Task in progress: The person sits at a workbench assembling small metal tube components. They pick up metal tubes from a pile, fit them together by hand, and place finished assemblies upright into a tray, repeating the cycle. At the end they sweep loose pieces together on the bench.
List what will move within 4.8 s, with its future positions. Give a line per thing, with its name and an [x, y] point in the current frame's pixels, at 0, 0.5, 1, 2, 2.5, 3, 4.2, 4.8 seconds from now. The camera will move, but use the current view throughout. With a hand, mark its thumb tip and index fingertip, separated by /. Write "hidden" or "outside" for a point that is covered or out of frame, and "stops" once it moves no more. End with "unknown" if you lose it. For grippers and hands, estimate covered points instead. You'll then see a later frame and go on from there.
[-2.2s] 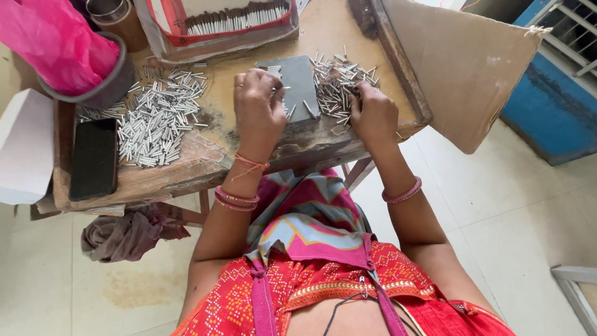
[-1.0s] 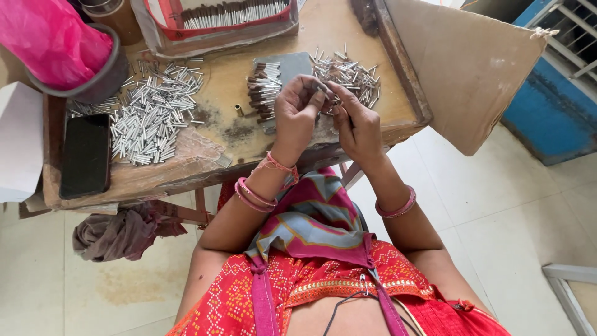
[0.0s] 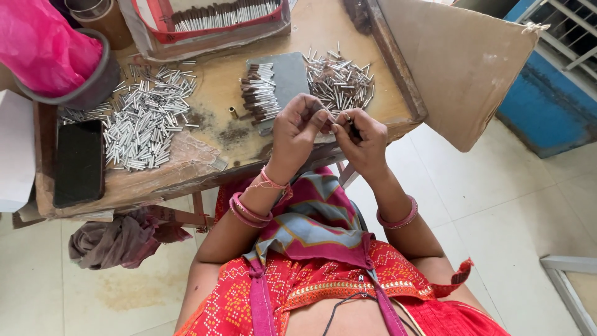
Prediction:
thin black stick tool: [354, 131] [362, 117] [358, 111] [349, 122] [360, 122] [356, 128] [342, 114] [356, 115]
small tuft of brown bristles: [312, 111] hidden hidden [315, 97] [317, 106] [322, 109] [259, 76] [277, 85]
left hand: [325, 111]/[323, 111] [293, 104]/[294, 98] [276, 81]/[275, 74] [329, 100]/[328, 100] [331, 109]/[330, 106] [333, 116]/[333, 114] [264, 84]/[260, 75] [335, 122]/[340, 114]
right hand: [335, 124]/[340, 121] [344, 111]/[350, 111] [344, 107]/[350, 100] [335, 115]/[334, 88] [342, 118]/[347, 116] [340, 121]/[342, 121] [338, 116]/[345, 109] [343, 120]/[352, 114]

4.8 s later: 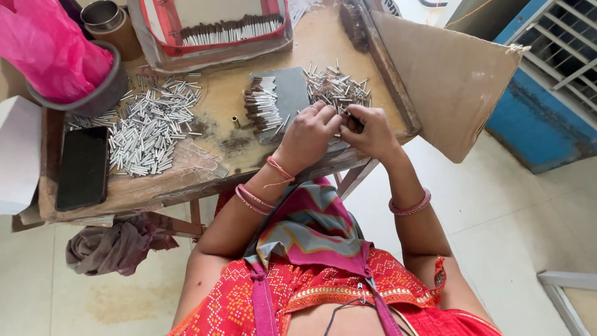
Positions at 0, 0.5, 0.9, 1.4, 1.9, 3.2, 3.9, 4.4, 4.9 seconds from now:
thin black stick tool: [353, 122] [348, 134] [345, 137] [350, 132] [347, 141] [376, 121] stops
small tuft of brown bristles: [277, 94] [291, 101] [302, 106] [310, 114] [309, 117] [216, 66] [220, 63] [226, 65] [229, 67]
left hand: [333, 129]/[337, 121] [312, 100]/[312, 100] [312, 108]/[311, 107] [321, 117]/[320, 116] [321, 121]/[321, 120] [224, 71]/[221, 69] [226, 69]/[221, 65] [232, 68]/[227, 64] [237, 66]/[229, 69]
right hand: [340, 128]/[349, 122] [335, 121]/[328, 107] [333, 126]/[322, 112] [330, 129]/[336, 129] [329, 135]/[333, 136] [305, 116]/[297, 108] [304, 122]/[302, 116] [290, 122]/[287, 117] [309, 133]/[311, 127]

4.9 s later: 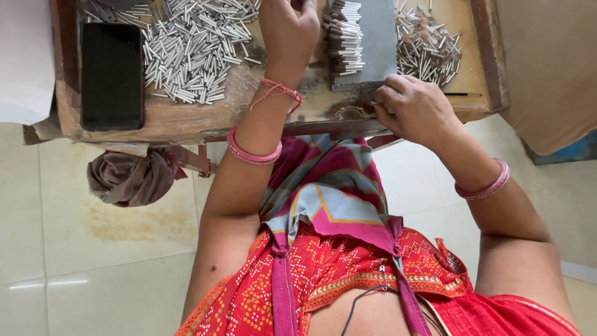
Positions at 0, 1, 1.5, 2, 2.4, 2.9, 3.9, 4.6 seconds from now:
bundle of metal tubes with brown bristles: [345, 37] [355, 53] [356, 54] [362, 66] [367, 56] [377, 78] [389, 87] [403, 118]
left hand: outside/[303, 0] [320, 9]/[318, 5] outside outside outside [367, 115]/[381, 13] [368, 117]/[373, 44] [380, 112]/[388, 96]
right hand: [379, 105]/[383, 99] [345, 98]/[338, 12] [339, 77]/[335, 24] outside [404, 9]/outside [423, 20]/[401, 1] [401, 20]/[381, 0] [417, 32]/[393, 13]

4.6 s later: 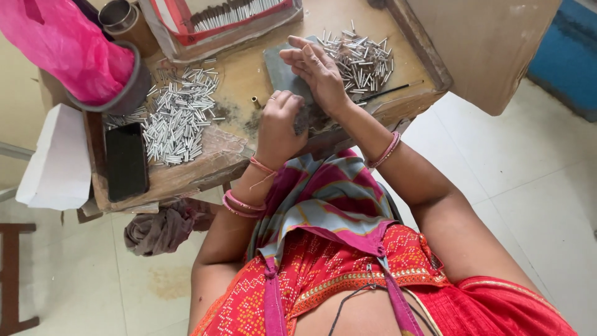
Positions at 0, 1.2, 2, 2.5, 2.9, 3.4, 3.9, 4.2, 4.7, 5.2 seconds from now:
bundle of metal tubes with brown bristles: [299, 119] [308, 204] [238, 67] [236, 58] [233, 70] [235, 72] [244, 70] [251, 71] [258, 138] [252, 177]
left hand: [304, 120]/[302, 105] [324, 223]/[332, 211] [242, 72]/[241, 71] [245, 79]/[236, 74] [226, 78]/[230, 78] [222, 76]/[230, 74] [229, 80]/[239, 77] [236, 75]/[244, 75] [271, 140]/[266, 125] [274, 177]/[268, 173]
right hand: [309, 48]/[292, 40] [312, 224]/[293, 187] [319, 133]/[322, 109] [315, 135]/[318, 111] [315, 134]/[319, 111] [318, 136]/[320, 113] [320, 140]/[323, 117] [322, 143]/[324, 119] [334, 138]/[336, 113] [334, 125]/[339, 105]

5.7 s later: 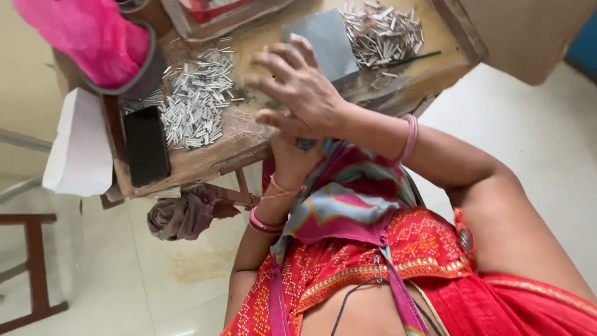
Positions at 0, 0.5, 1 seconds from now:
bundle of metal tubes with brown bristles: [305, 142] [317, 131] [323, 131]
left hand: [329, 131]/[316, 108] [330, 130]/[324, 110] [336, 128]/[329, 112]
right hand: [258, 146]/[239, 113] [291, 123]/[252, 101] [296, 133]/[266, 103]

